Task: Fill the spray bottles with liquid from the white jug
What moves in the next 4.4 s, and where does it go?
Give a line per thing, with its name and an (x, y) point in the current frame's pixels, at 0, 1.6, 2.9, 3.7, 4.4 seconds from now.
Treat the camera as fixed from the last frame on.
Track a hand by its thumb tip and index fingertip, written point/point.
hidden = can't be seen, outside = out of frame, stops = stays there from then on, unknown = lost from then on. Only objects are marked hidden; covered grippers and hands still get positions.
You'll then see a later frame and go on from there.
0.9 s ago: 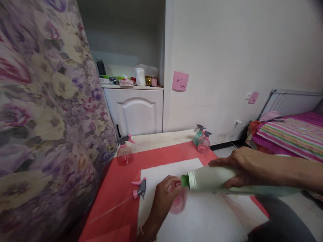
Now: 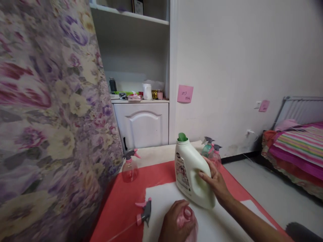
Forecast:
pink translucent spray bottle: (187, 225) outside outside outside outside
gray and pink spray head: (145, 212) (151, 205) (271, 226) (236, 226) (232, 228)
left hand: (190, 225)/(191, 205) (144, 218)/(150, 213) (263, 239)/(239, 219) (235, 241)/(223, 225) outside/(221, 226)
right hand: (201, 172)/(203, 157) outside/(205, 227) outside/(213, 226) outside/(215, 226) outside/(219, 222)

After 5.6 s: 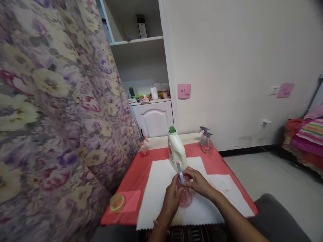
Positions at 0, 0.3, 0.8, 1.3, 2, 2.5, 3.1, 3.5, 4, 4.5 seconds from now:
left hand: (183, 188)/(182, 174) (183, 188)/(181, 174) (182, 189)/(180, 174) (183, 191)/(182, 173) (183, 171)/(183, 178) stops
right hand: (185, 184)/(180, 180) (185, 184)/(183, 181) (184, 185)/(183, 182) (185, 185)/(187, 180) (182, 184)/(186, 180) (183, 184)/(184, 181) (183, 184)/(181, 179) stops

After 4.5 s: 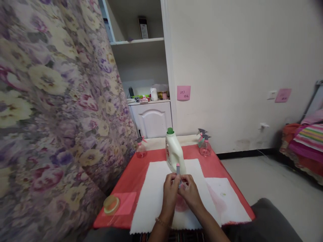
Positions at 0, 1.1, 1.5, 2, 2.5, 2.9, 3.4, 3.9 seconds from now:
pink translucent spray bottle: (181, 201) (181, 196) (180, 196) (180, 197) (181, 195) (181, 194) (182, 191) (182, 190)
left hand: (179, 175)/(179, 178) (179, 175)/(178, 178) (168, 178)/(177, 177) (163, 201)/(161, 191) (173, 206)/(174, 195) (170, 202)/(172, 190) (162, 193)/(161, 184) (161, 193)/(160, 186)
right hand: (179, 185)/(180, 181) (178, 183)/(178, 182) (181, 207)/(188, 187) (190, 215)/(190, 199) (190, 200)/(188, 187) (184, 200)/(187, 184) (182, 197)/(188, 180) (182, 196)/(186, 177)

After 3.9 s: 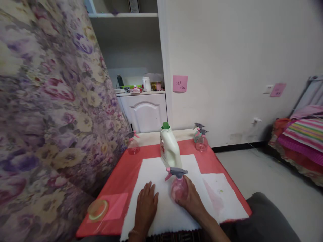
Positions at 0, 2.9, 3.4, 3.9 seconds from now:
pink translucent spray bottle: (179, 190) (205, 151) stops
gray and pink spray head: (177, 173) (204, 140) stops
right hand: (179, 197)/(183, 176) (205, 155)/(209, 143) (205, 155)/(209, 145) (210, 155)/(213, 148)

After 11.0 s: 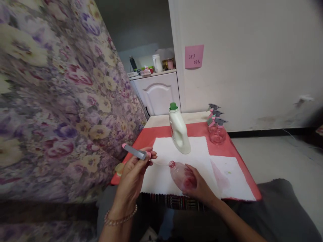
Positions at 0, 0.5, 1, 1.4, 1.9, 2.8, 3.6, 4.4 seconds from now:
white jug with green spout: (179, 130) (179, 130) (179, 130) (179, 130) (179, 130) (175, 132) (183, 136) (191, 163)
pale pink translucent spray bottle: (183, 177) (184, 175) (183, 177) (184, 177) (167, 163) (164, 159) (164, 159) (157, 158)
gray and pink spray head: (135, 152) (140, 142) (149, 147) (148, 149) stops
left hand: (149, 155)/(151, 150) (145, 146)/(146, 140) (149, 150)/(149, 150) (145, 156)/(147, 149) (156, 163)/(159, 157) (162, 165)/(158, 156) (161, 167)/(157, 155) (158, 153)/(160, 145)
right hand: (185, 193)/(187, 166) (185, 190)/(188, 165) (185, 191)/(186, 166) (183, 182)/(186, 167) (166, 171)/(172, 156) (181, 142)/(185, 137) (183, 135)/(188, 136) (195, 154)/(202, 163)

